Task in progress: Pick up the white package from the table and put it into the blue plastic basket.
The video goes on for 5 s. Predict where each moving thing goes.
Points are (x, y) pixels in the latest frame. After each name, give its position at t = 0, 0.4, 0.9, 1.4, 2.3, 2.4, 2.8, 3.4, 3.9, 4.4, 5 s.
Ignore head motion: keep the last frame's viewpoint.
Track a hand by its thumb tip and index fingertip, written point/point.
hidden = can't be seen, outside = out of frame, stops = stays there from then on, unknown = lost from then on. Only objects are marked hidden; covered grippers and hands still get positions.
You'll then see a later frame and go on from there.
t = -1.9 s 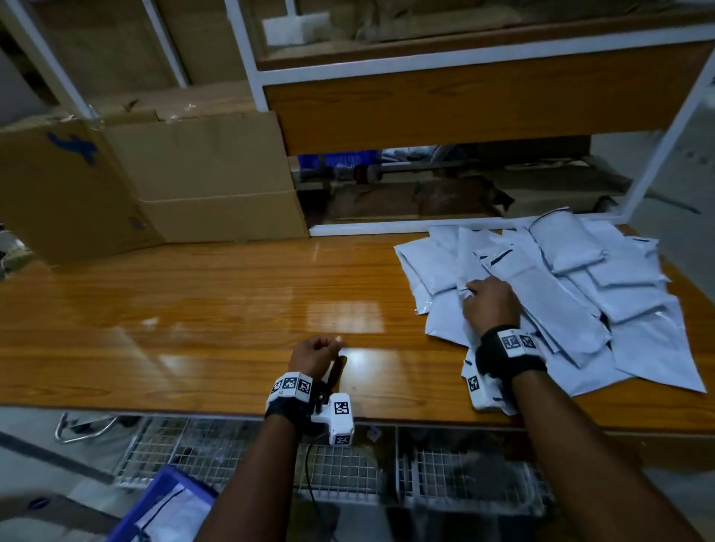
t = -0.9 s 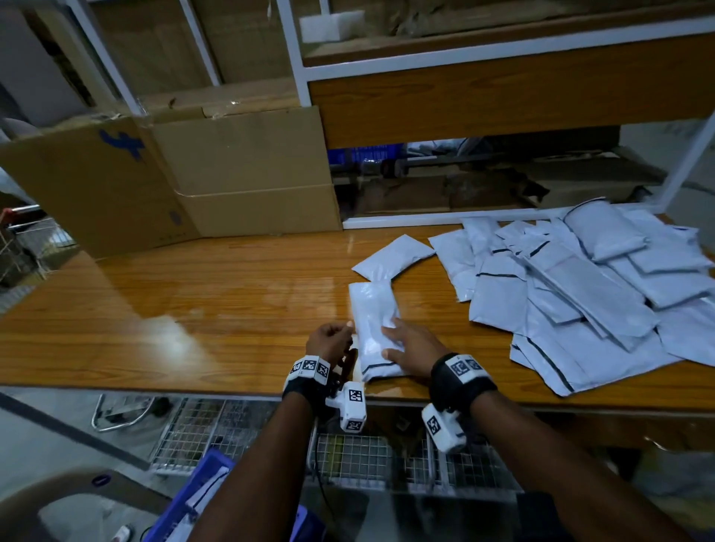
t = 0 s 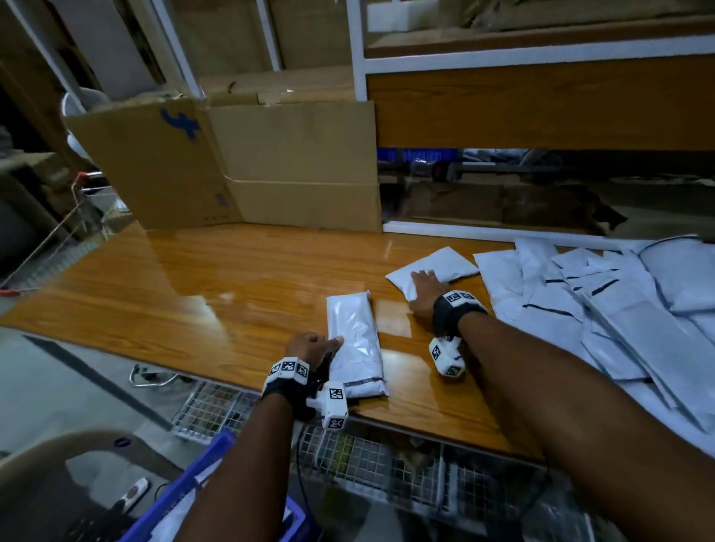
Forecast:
glossy white package: (355, 343) (354, 344) (350, 350) (270, 385) outside outside outside outside stops
plain white package: (432, 272) (412, 313) (412, 346) (324, 356) outside outside outside outside outside stops
left hand: (342, 340)/(322, 353) (341, 340)/(319, 351) (351, 347)/(325, 360) (267, 387)/(250, 402) outside outside outside outside outside (167, 434)/(166, 432) (392, 387)/(368, 365)
right hand: (409, 304)/(413, 272) (425, 334)/(418, 335) (418, 354)/(441, 350) (331, 358)/(349, 351) (169, 537)/(183, 534) outside outside outside outside (209, 422)/(213, 413) (456, 407)/(461, 380)

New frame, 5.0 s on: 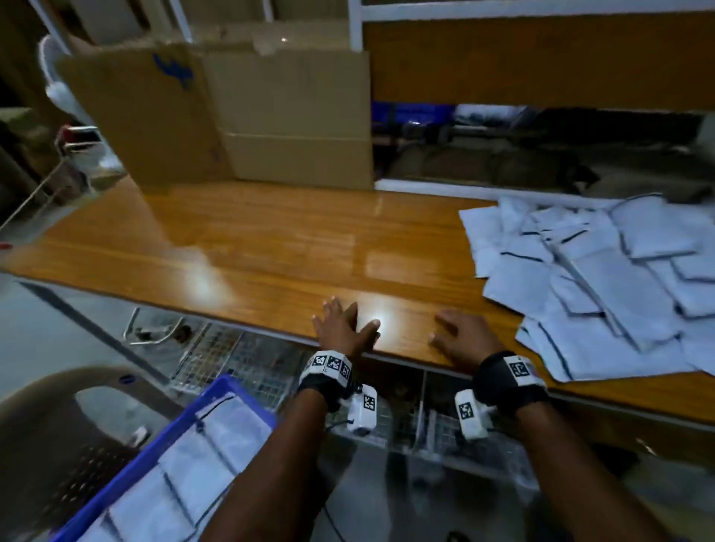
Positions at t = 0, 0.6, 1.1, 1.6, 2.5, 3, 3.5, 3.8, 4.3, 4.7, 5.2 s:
short white package with black stripe: (518, 279) (508, 269) (420, 310) (399, 311) (373, 306) (361, 314) (267, 353) (187, 416) (168, 478) (193, 472) (199, 468)
narrow white package: (481, 237) (481, 237) (481, 237) (483, 240) (431, 290) (440, 290) (326, 313) (240, 366) (230, 431) stops
left hand: (376, 323)/(354, 306) (402, 318)/(372, 297) (364, 313)/(360, 305) (389, 327)/(363, 297) (363, 305)/(341, 311) (366, 322)/(343, 330) (262, 351)/(258, 368) (170, 424)/(178, 441) (151, 491)/(152, 512) (185, 475)/(181, 490) (215, 479)/(198, 451)
right hand: (431, 336)/(437, 316) (478, 304)/(488, 286) (427, 328)/(423, 308) (465, 271)/(475, 250) (450, 294)/(453, 300) (424, 305)/(459, 286) (320, 313)/(331, 309) (240, 361)/(247, 367) (230, 428)/(240, 421) (230, 429)/(245, 407) (239, 442)/(222, 429)

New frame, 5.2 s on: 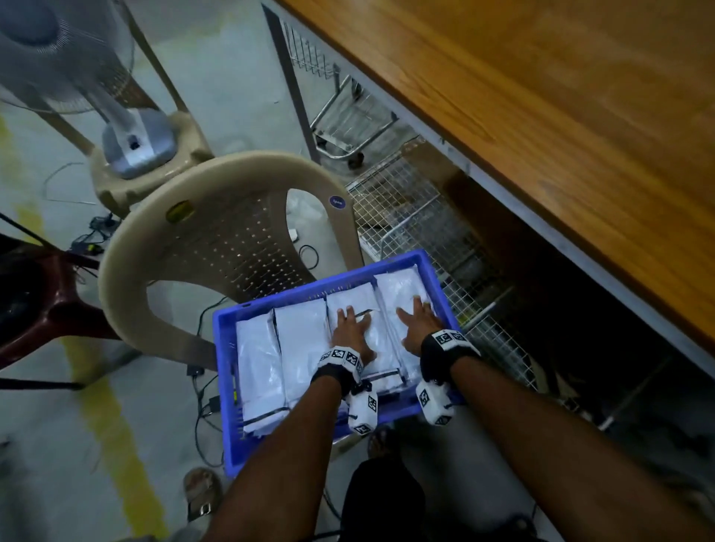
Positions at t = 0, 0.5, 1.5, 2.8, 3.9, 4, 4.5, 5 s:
left hand: (375, 354)/(366, 313) (387, 323)/(374, 308) outside outside outside outside outside (665, 328)/(613, 325)
right hand: (412, 336)/(397, 307) (424, 311)/(428, 294) outside outside outside outside outside outside

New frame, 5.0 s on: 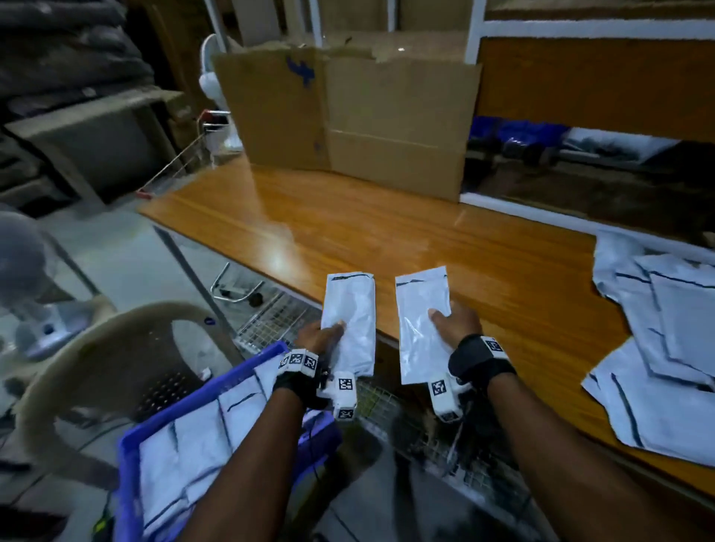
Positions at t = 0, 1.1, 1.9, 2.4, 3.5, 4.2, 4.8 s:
long white package with black edge: (349, 324) (190, 460) (204, 490) (211, 491) hidden hidden hidden
shiny white package with thin stripe: (425, 324) (238, 416) (255, 449) (264, 455) hidden hidden hidden
long white package with black stripe: (686, 318) (686, 318) (686, 318) (686, 318) (686, 318) (686, 318) (615, 299)
left hand: (343, 323)/(336, 332) (169, 481)/(171, 482) (179, 515)/(180, 517) (185, 514)/(190, 514) (353, 323)/(353, 318) (496, 347)/(474, 324) (484, 340)/(472, 328)
right hand: (428, 309)/(437, 310) (263, 406)/(265, 405) (283, 430)/(277, 430) (299, 436)/(288, 437) (411, 317)/(410, 317) (653, 349)/(670, 341) (641, 343)/(633, 347)

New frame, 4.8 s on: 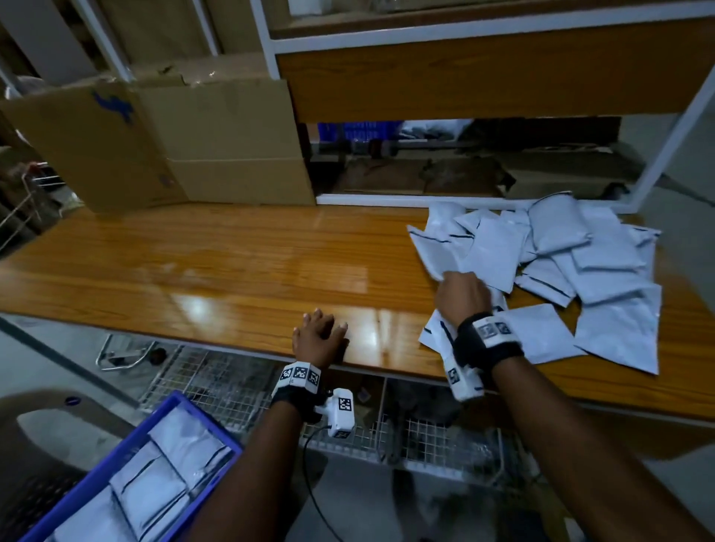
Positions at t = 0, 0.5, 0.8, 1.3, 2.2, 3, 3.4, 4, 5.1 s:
long white package with black stripe: (439, 256) (354, 309) (360, 315) (350, 318) (164, 397) outside outside outside outside
flat plain white package: (495, 253) (495, 253) (495, 253) (500, 240) (225, 329) (142, 474) (137, 470) (135, 461) (159, 507)
left hand: (343, 325)/(334, 318) (331, 309)/(331, 326) (348, 319)/(331, 321) (339, 316)/(324, 334) (153, 409)/(150, 404) outside outside outside outside
right hand: (449, 287)/(448, 291) (366, 336)/(371, 319) (400, 298)/(408, 288) (485, 261)/(533, 258) (239, 324)/(242, 312) (170, 459)/(172, 454) (163, 458)/(170, 455) (170, 448)/(173, 446) (192, 473)/(191, 476)

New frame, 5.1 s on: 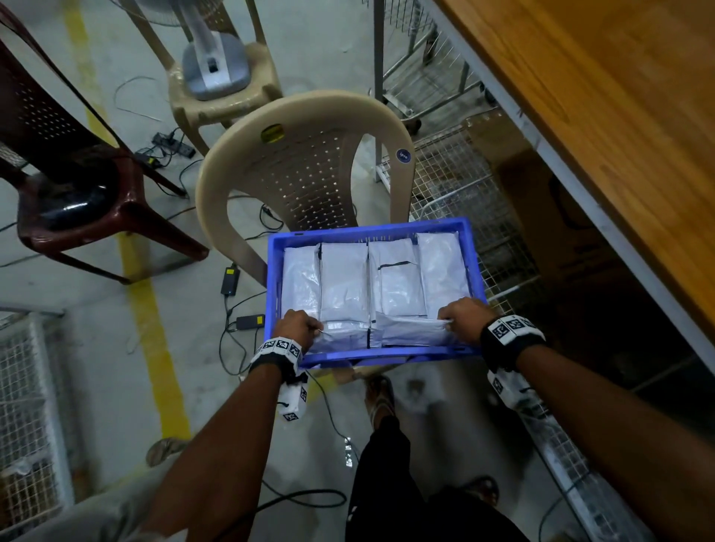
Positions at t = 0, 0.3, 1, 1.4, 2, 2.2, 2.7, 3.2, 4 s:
left hand: (315, 333)/(321, 330) (318, 341)/(321, 336) (311, 342)/(318, 340) (314, 338)/(314, 336) (489, 296)/(485, 309) (702, 333)/(689, 338) outside outside outside
right hand: (450, 327)/(444, 325) (451, 336)/(434, 334) (462, 335)/(455, 336) (468, 337)/(458, 335) (628, 319)/(626, 315) outside outside outside outside

